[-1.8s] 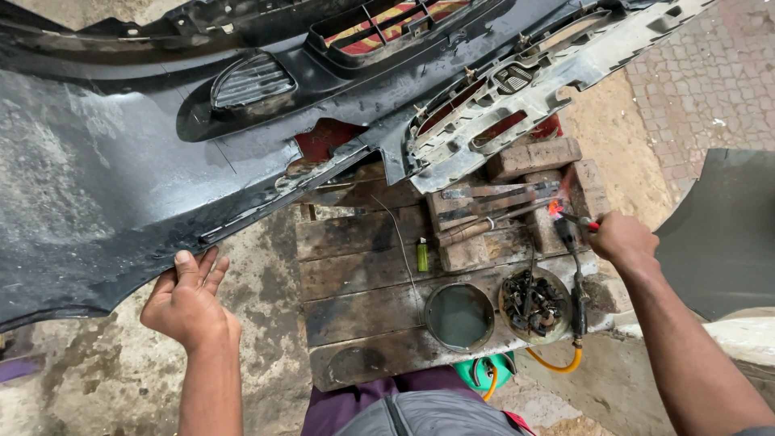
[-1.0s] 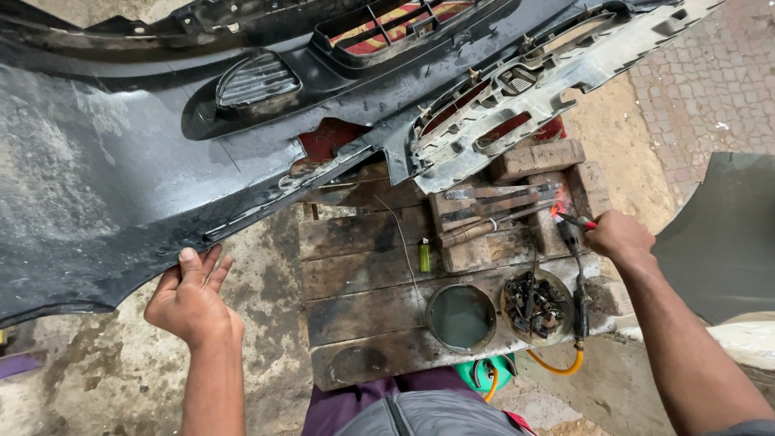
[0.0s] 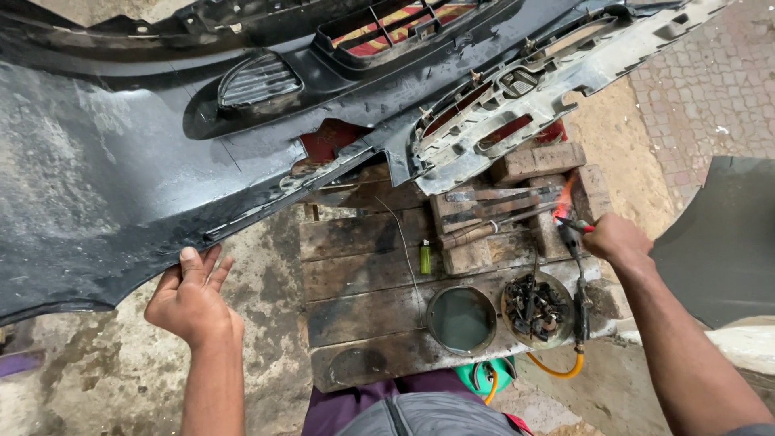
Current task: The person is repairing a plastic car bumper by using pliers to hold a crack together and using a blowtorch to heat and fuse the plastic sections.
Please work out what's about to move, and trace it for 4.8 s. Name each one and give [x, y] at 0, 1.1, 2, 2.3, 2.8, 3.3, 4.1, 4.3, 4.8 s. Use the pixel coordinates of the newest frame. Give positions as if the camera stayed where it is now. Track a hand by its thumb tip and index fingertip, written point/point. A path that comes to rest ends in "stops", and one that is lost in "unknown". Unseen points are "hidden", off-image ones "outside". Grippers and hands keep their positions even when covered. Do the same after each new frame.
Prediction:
black plastic car bumper: [297, 119] [298, 120] [282, 107] [282, 107] stops
red-handled pliers: [581, 226] [596, 124] [231, 187] [224, 189] stops
left hand: [194, 252]/[202, 261] [211, 252]/[210, 253] [202, 246]/[200, 246] [203, 247]/[202, 247] [201, 245]/[203, 243] [199, 246]/[201, 242] [207, 261]/[209, 256] [197, 253]/[202, 247] [205, 251]/[212, 255]
right hand: [583, 237]/[592, 249] [601, 146]/[597, 122] [266, 169]/[226, 176] [255, 169]/[216, 185] [252, 166]/[214, 183] [251, 168]/[212, 185] [249, 171]/[211, 189] stops

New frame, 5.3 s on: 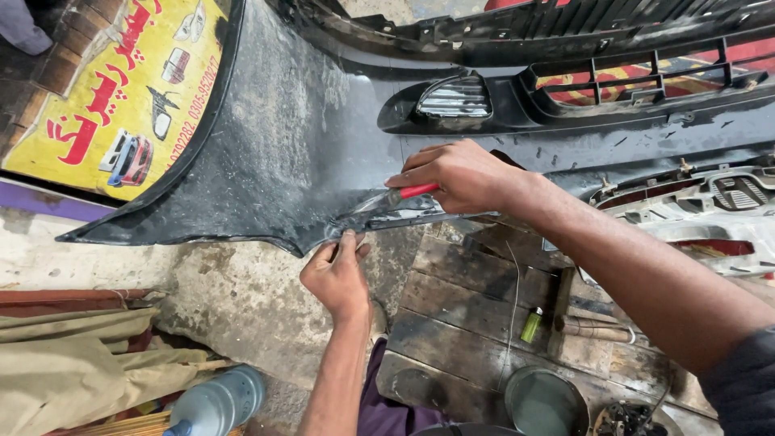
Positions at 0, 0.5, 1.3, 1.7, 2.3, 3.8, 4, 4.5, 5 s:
black plastic car bumper: [477, 138] [473, 141] [470, 143] [470, 143] [470, 141] [480, 146] [483, 151] [488, 158] [483, 158]
red-handled pliers: [398, 195] [395, 202] [395, 205] [395, 204] [396, 205] [478, 310] [467, 354] [472, 368] [472, 368]
right hand: [434, 188]/[390, 190] [426, 197]/[385, 195] [423, 202]/[387, 198] [421, 200]/[386, 199] [422, 203]/[388, 199] [488, 328]/[478, 318] [480, 368]/[459, 346] [531, 389]/[534, 396] [539, 402]/[538, 407]

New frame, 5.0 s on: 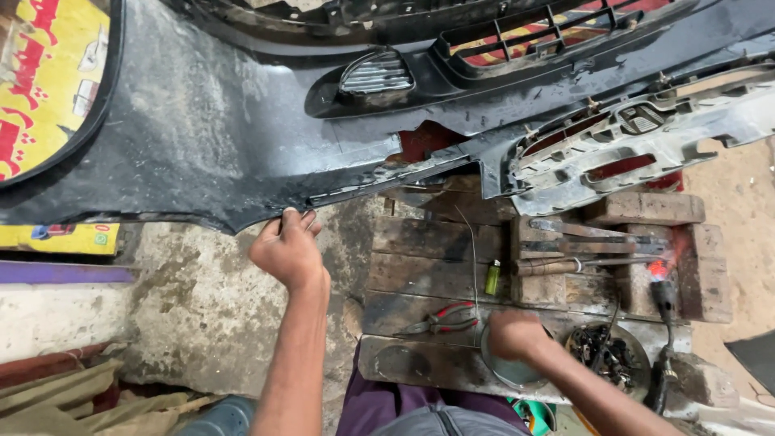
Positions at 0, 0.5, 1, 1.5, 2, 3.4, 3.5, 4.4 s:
black plastic car bumper: [401, 119] [384, 122] [375, 125] [369, 125] [368, 126] [373, 124] [360, 125] [381, 120]
left hand: [296, 215]/[307, 214] [292, 210]/[297, 205] [291, 211]/[307, 208] [291, 217]/[312, 226] [290, 214]/[313, 226] [292, 218]/[310, 225] [255, 213]/[278, 230] [297, 215]/[314, 226]
right hand: [504, 338]/[504, 343] [391, 247]/[391, 234] [321, 227]/[267, 188] [326, 223]/[273, 185] [315, 226]/[275, 218] [312, 227]/[263, 168] [309, 248]/[258, 188] [281, 238]/[262, 179]

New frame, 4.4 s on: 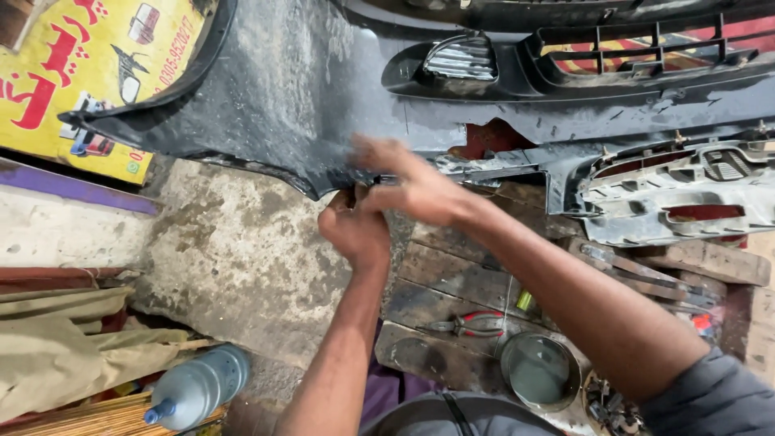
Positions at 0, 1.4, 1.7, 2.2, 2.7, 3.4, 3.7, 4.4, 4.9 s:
black plastic car bumper: [472, 109] [479, 112] [482, 113] [483, 111] [488, 111] [504, 101] [501, 104] [496, 104] [496, 108]
left hand: [362, 188]/[377, 203] [362, 202]/[375, 201] [366, 194]/[382, 197] [364, 193]/[379, 213] [366, 199]/[376, 198] [377, 239]/[371, 219] [387, 239]/[380, 220] [431, 193]/[421, 189] [429, 194]/[399, 191]
right hand: [358, 210]/[344, 145] [351, 131]/[336, 200] [345, 145]/[349, 197] [330, 186]/[341, 221] [377, 156]/[364, 168] [414, 209]/[411, 185] [416, 208]/[412, 188] [457, 215]/[454, 180] [464, 221]/[458, 183]

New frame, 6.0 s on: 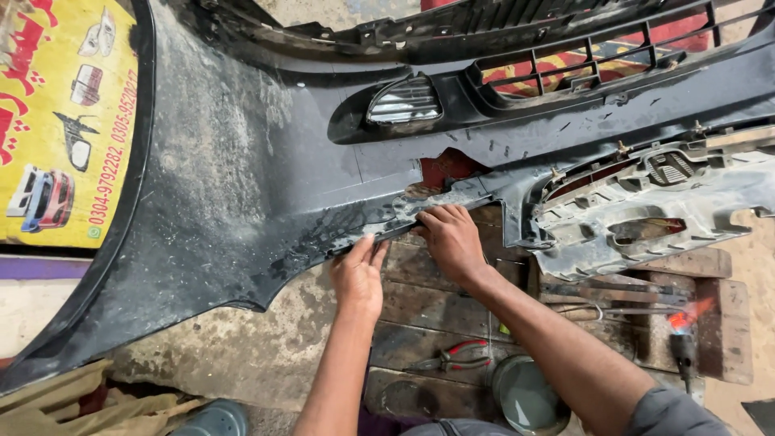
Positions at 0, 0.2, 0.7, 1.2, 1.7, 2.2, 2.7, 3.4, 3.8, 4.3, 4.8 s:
right hand: [411, 230]/[417, 217] [412, 229]/[418, 217] [426, 239]/[419, 212] [435, 244]/[424, 210] [443, 254]/[432, 212] [441, 254]/[435, 214] [425, 246]/[425, 221] [423, 227]/[431, 243] [413, 258]/[381, 218] [411, 251]/[392, 216] [470, 392]/[455, 351]

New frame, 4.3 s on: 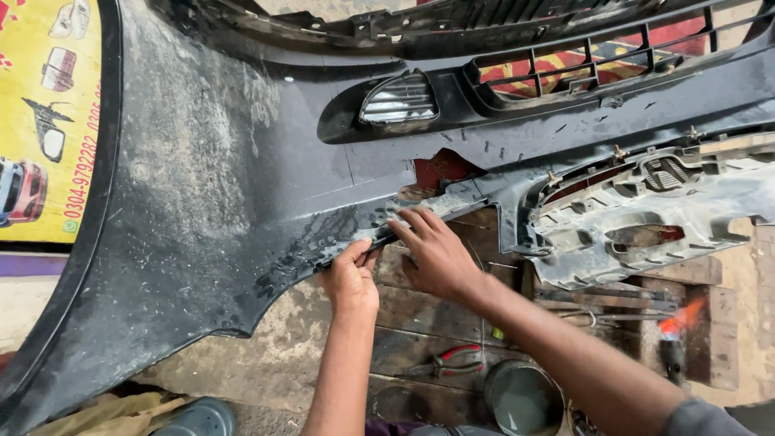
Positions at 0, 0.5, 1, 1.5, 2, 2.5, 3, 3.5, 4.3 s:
black plastic car bumper: [419, 145] [421, 144] [423, 146] [422, 152] [415, 155] [416, 163] stops
red-handled pliers: [444, 363] [444, 363] [452, 359] [534, 332] [636, 391] [737, 401] [724, 396] [715, 387] [715, 399]
left hand: [371, 240]/[346, 242] [368, 239]/[355, 241] [368, 239]/[354, 243] [368, 237]/[347, 237] [359, 239]/[347, 241] [358, 249]/[347, 247] stops
right hand: [407, 258]/[387, 222] [462, 397]/[448, 356] [445, 361]/[445, 329] [513, 328]/[530, 330] [625, 370]/[626, 382] [721, 384]/outside [720, 394]/[728, 417] [714, 389]/[716, 406] [701, 397]/[698, 403]

